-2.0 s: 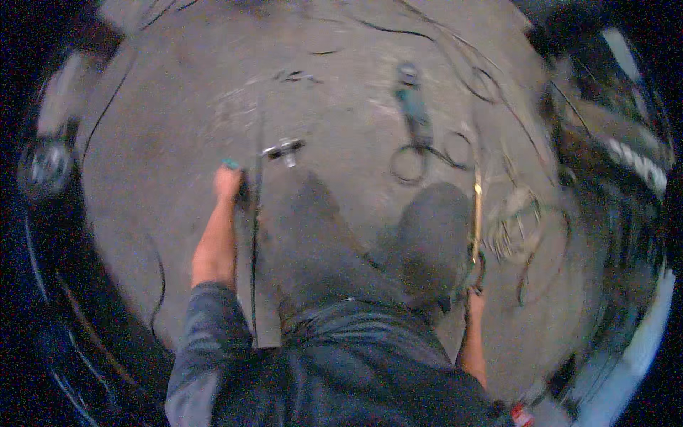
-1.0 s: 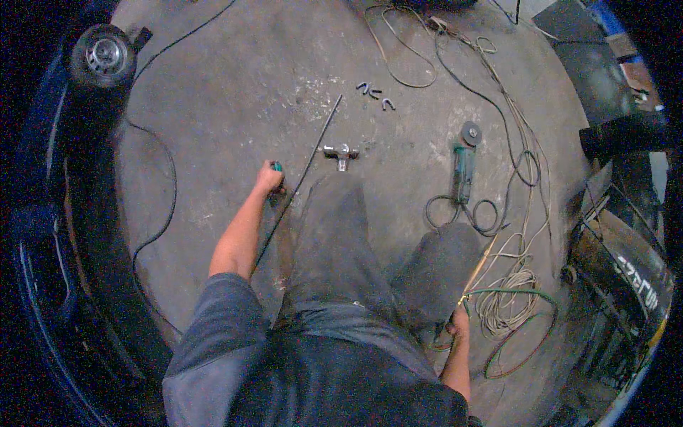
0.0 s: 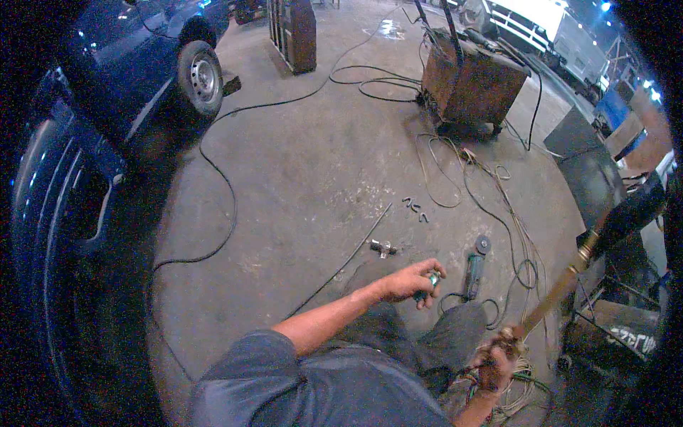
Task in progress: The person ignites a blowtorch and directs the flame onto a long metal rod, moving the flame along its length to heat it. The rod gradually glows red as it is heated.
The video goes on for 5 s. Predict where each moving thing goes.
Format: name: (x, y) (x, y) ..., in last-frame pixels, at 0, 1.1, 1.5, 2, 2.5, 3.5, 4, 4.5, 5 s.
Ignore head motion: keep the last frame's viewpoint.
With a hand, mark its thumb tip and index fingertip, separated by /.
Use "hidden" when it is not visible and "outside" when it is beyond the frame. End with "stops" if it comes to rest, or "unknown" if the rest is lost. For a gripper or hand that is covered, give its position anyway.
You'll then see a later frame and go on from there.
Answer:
brass gas blowtorch: (558, 291) (421, 261) (473, 272) (482, 279) (481, 280) (473, 286) (464, 282) stops
small green lighter: (432, 281) (383, 283) (452, 338) (461, 347) (458, 342) (392, 230) (399, 184) (384, 248) (392, 179)
left hand: (434, 288)/(444, 274) (391, 297)/(398, 284) (450, 348)/(470, 332) (460, 354)/(474, 341) (464, 347)/(474, 335) (393, 232)/(396, 216) (402, 191)/(398, 176) (392, 247)/(387, 232) (397, 185)/(390, 170)
right hand: (494, 346)/(499, 332) (435, 339)/(442, 307) (469, 339)/(476, 315) (468, 349)/(481, 322) (475, 342)/(480, 318) (460, 362)/(476, 331) (456, 363)/(474, 328) (457, 362)/(472, 327) (454, 357)/(472, 325)

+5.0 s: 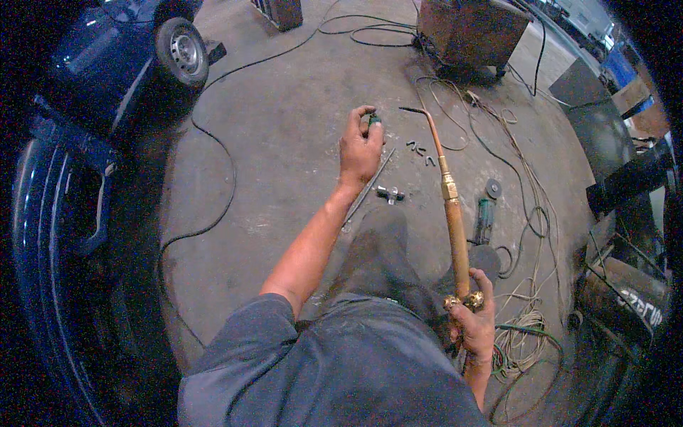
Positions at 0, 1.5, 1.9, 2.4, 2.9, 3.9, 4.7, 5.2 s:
brass gas blowtorch: (454, 219) (455, 218) (460, 217) (475, 209) (479, 204) stops
left hand: (378, 126)/(371, 112) (380, 136)/(374, 121) (398, 231)/(404, 218) (462, 292)/(467, 275) (464, 290)/(463, 274) (461, 293)/(472, 274) (467, 295)/(463, 274) (467, 296)/(473, 272)
right hand: (451, 304)/(472, 270) (486, 288)/(474, 280) (491, 294)/(478, 284) (494, 283)/(480, 277) (499, 284)/(486, 274) stops

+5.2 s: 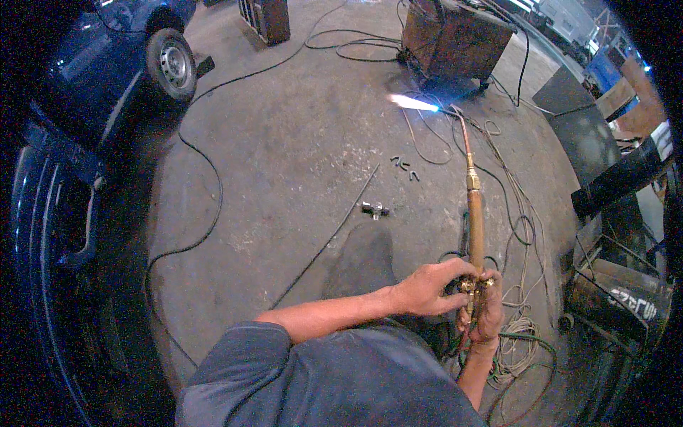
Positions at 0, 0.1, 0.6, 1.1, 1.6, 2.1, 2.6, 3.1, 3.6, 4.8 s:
brass gas blowtorch: (475, 209) (474, 209) (475, 210) (473, 209) (473, 209) (474, 209) (501, 217) (525, 246) (519, 211) (529, 170)
small green lighter: hidden hidden hidden hidden hidden (439, 264) (350, 216) (404, 248) hidden (402, 245)
long dark metal rod: (329, 242) (329, 242) (329, 242) (329, 242) (329, 242) (329, 242) (329, 242) (329, 242) (282, 280) (257, 176)
left hand: (467, 298)/(471, 275) (463, 299)/(473, 279) (464, 299)/(468, 277) (468, 297)/(458, 278) (471, 293)/(453, 278) (451, 270)/(441, 262) (350, 206)/(348, 198) (410, 228)/(410, 225) (283, 290)/(285, 294) (175, 175)/(168, 170)
right hand: (494, 282)/(485, 275) (494, 282)/(485, 275) (495, 282)/(486, 275) (493, 281)/(485, 276) (493, 281)/(485, 277) (493, 281)/(486, 276) (488, 300)/(505, 284) (499, 326)/(518, 311) (519, 284)/(528, 264) (518, 252)/(530, 238)

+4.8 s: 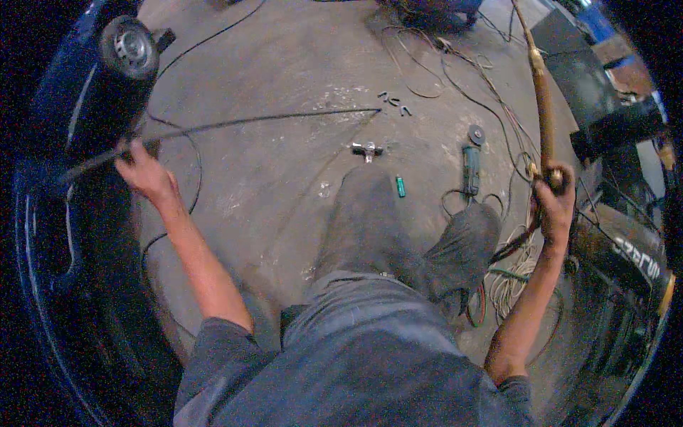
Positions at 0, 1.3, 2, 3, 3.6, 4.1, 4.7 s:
brass gas blowtorch: (542, 94) (445, 139) (464, 138) (492, 103) (486, 128) (520, 68) (577, 105)
long dark metal rod: (229, 123) (336, 142) (313, 215) (390, 105) (391, 81) (388, 89) (387, 79)
left hand: (135, 142)/(128, 140) (277, 178)/(273, 177) (267, 237)/(275, 242) (316, 173)/(318, 175) (319, 167)/(315, 167) (319, 165)/(318, 168) (333, 169)/(334, 173)
right hand: (539, 181)/(549, 166) (443, 198)/(452, 173) (455, 190)/(466, 170) (497, 188)/(508, 152) (488, 229)/(500, 190) (514, 171)/(530, 139) (575, 185)/(589, 159)

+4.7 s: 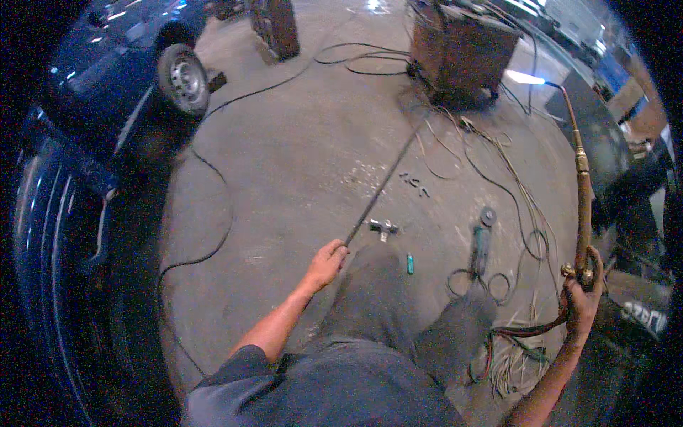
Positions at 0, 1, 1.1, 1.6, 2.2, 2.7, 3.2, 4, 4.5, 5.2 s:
brass gas blowtorch: (584, 192) (465, 231) (463, 228) (463, 228) (459, 230) stops
long dark metal rod: (362, 219) (363, 220) (363, 220) (365, 226) (363, 237) stops
left hand: (345, 249)/(346, 252) (351, 251)/(356, 257) (351, 250)/(355, 256) (352, 256)/(355, 262) (348, 267)/(352, 274) stops
right hand: (571, 277)/(590, 249) (467, 334)/(478, 311) (466, 332)/(477, 308) (463, 326)/(474, 304) (462, 320)/(469, 299) (462, 323)/(469, 301) (463, 322)/(470, 300) stops

